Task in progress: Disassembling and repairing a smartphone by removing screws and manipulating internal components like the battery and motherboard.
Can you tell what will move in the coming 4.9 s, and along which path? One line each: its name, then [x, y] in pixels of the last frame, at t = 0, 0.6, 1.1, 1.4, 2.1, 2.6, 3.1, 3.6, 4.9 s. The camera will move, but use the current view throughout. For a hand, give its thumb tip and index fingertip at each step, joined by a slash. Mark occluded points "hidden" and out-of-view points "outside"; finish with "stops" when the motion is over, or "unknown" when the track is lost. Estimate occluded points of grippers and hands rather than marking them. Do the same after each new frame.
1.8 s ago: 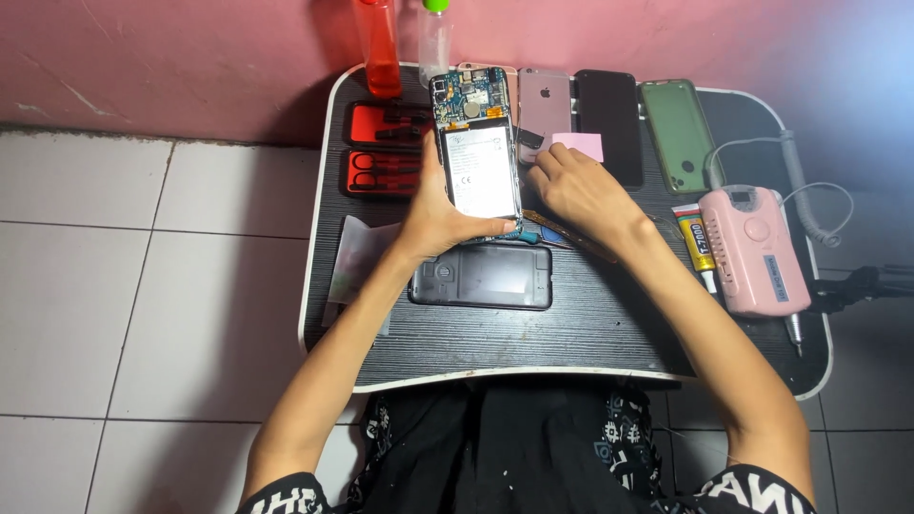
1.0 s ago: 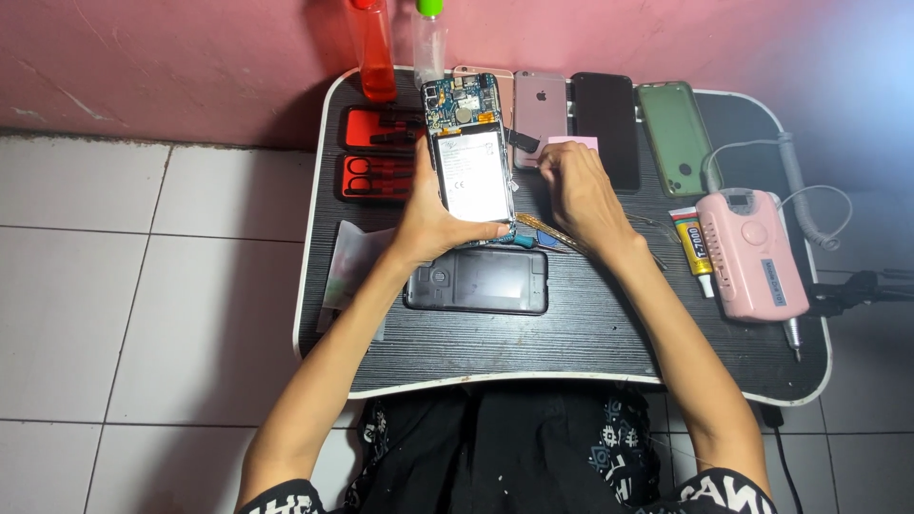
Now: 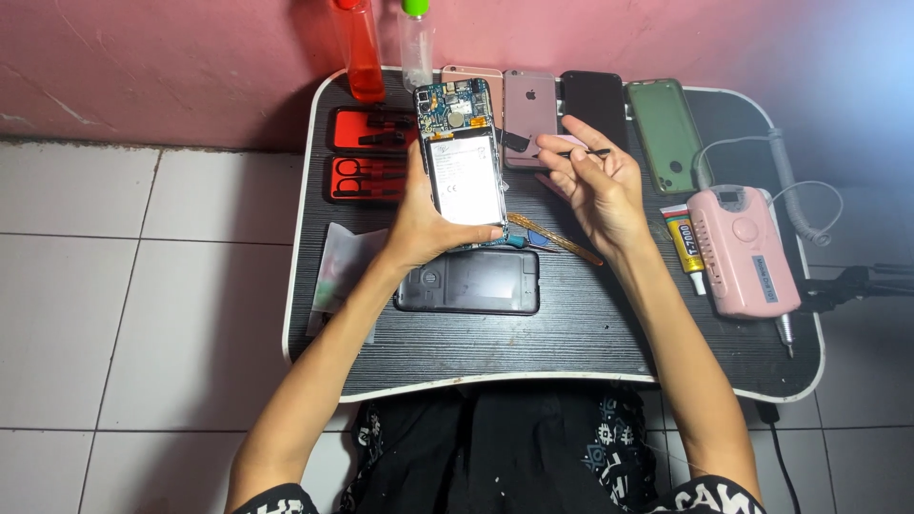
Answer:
opened smartphone with exposed battery and motherboard: [463, 166] [458, 163] [455, 159] [455, 158] [447, 157] stops
thin black metal pry tool: [583, 153] [568, 165] [557, 168] [561, 166] [543, 193] [542, 193] [542, 193] [543, 193] [539, 206]
left hand: [504, 235]/[441, 123] [514, 239]/[446, 129] [507, 234]/[439, 125] [508, 233]/[441, 126] [493, 217]/[420, 120] [494, 217]/[417, 120] [494, 218]/[416, 120] [495, 216]/[417, 120] [498, 220]/[424, 126]
right hand: [573, 153]/[567, 120] [552, 170]/[546, 136] [561, 169]/[549, 135] [558, 168]/[550, 147] [529, 182]/[536, 201] [532, 184]/[539, 201] [530, 185]/[538, 200] [530, 184]/[538, 200] [522, 198]/[535, 215]

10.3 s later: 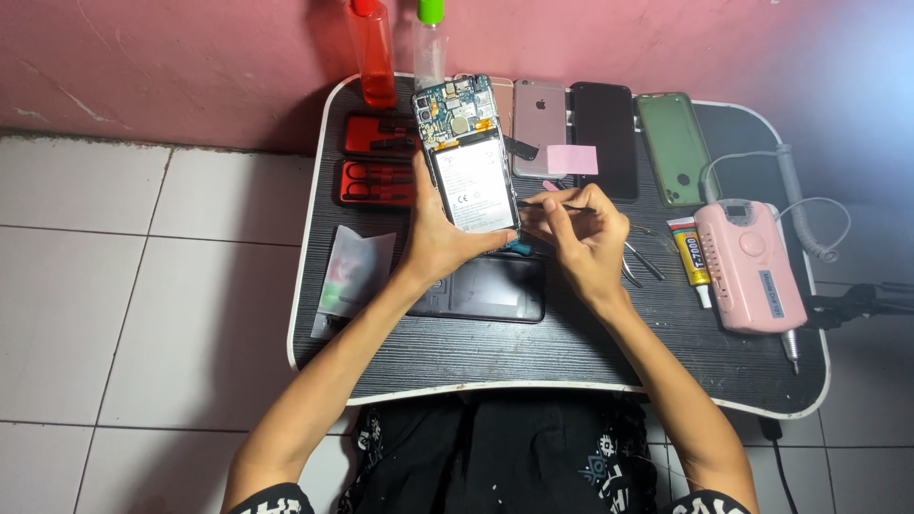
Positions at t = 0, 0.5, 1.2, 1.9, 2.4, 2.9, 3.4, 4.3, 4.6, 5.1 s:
opened smartphone with exposed battery and motherboard: [468, 167] [469, 167] [472, 168] [478, 170] [477, 172] [477, 173] [478, 174] [481, 177] stops
left hand: [514, 233]/[448, 138] [514, 233]/[447, 137] [516, 233]/[448, 134] [518, 242]/[452, 143] [517, 243]/[455, 145] [517, 239]/[454, 140] [518, 240]/[452, 139] [522, 228]/[462, 146] stops

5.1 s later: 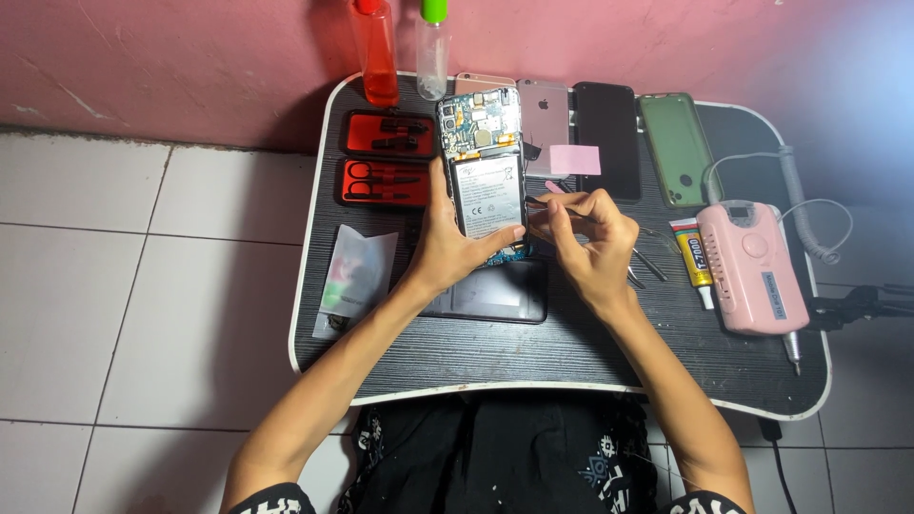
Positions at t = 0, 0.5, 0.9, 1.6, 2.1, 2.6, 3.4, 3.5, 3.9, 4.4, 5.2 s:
left hand: [526, 230]/[469, 146] [528, 231]/[470, 149] [527, 232]/[471, 147] [526, 234]/[470, 149] [526, 234]/[469, 147] [530, 240]/[474, 154] [532, 240]/[479, 153] [531, 239]/[480, 154] [532, 239]/[478, 152] [533, 243]/[479, 156] [534, 247]/[485, 161]
right hand: [547, 202]/[558, 223] [553, 194]/[561, 220] [553, 196]/[562, 219] [553, 194]/[560, 220] [552, 197]/[561, 220] [565, 192]/[569, 214] [563, 194]/[569, 213] [563, 194]/[568, 214] [562, 196]/[568, 216] [557, 199]/[568, 218] [564, 195]/[568, 214]

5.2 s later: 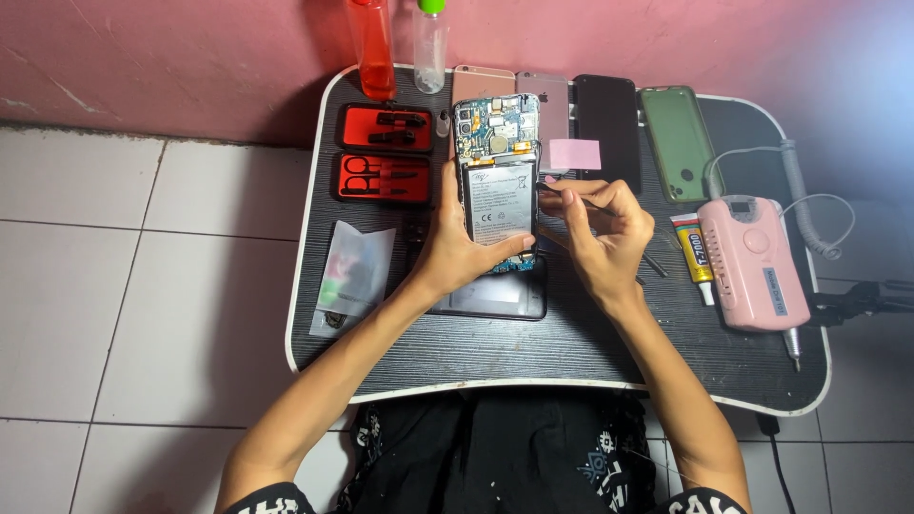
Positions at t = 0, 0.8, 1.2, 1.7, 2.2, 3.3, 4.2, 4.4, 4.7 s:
right hand: [565, 190]/[569, 209] [565, 188]/[569, 211] [564, 188]/[571, 208] [570, 187]/[576, 209] [575, 184]/[581, 207] [571, 187]/[577, 210] [587, 178]/[591, 202] [577, 184]/[583, 208] [586, 178]/[589, 200]

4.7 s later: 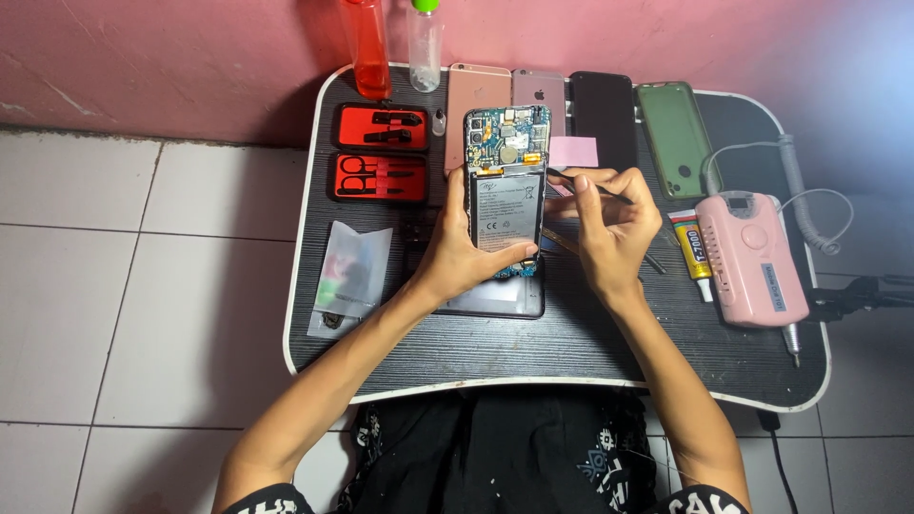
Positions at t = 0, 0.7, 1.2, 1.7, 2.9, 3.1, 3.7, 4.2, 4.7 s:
thin black metal pry tool: [588, 188] [579, 197] [580, 197] [576, 199] [570, 200] [575, 197] [579, 195] [584, 188] [584, 187]
right hand: [581, 175]/[585, 197] [572, 183]/[575, 211] [574, 182]/[577, 210] [571, 185]/[572, 209] [564, 187]/[571, 213] [568, 183]/[574, 209] [577, 180]/[583, 206] stops

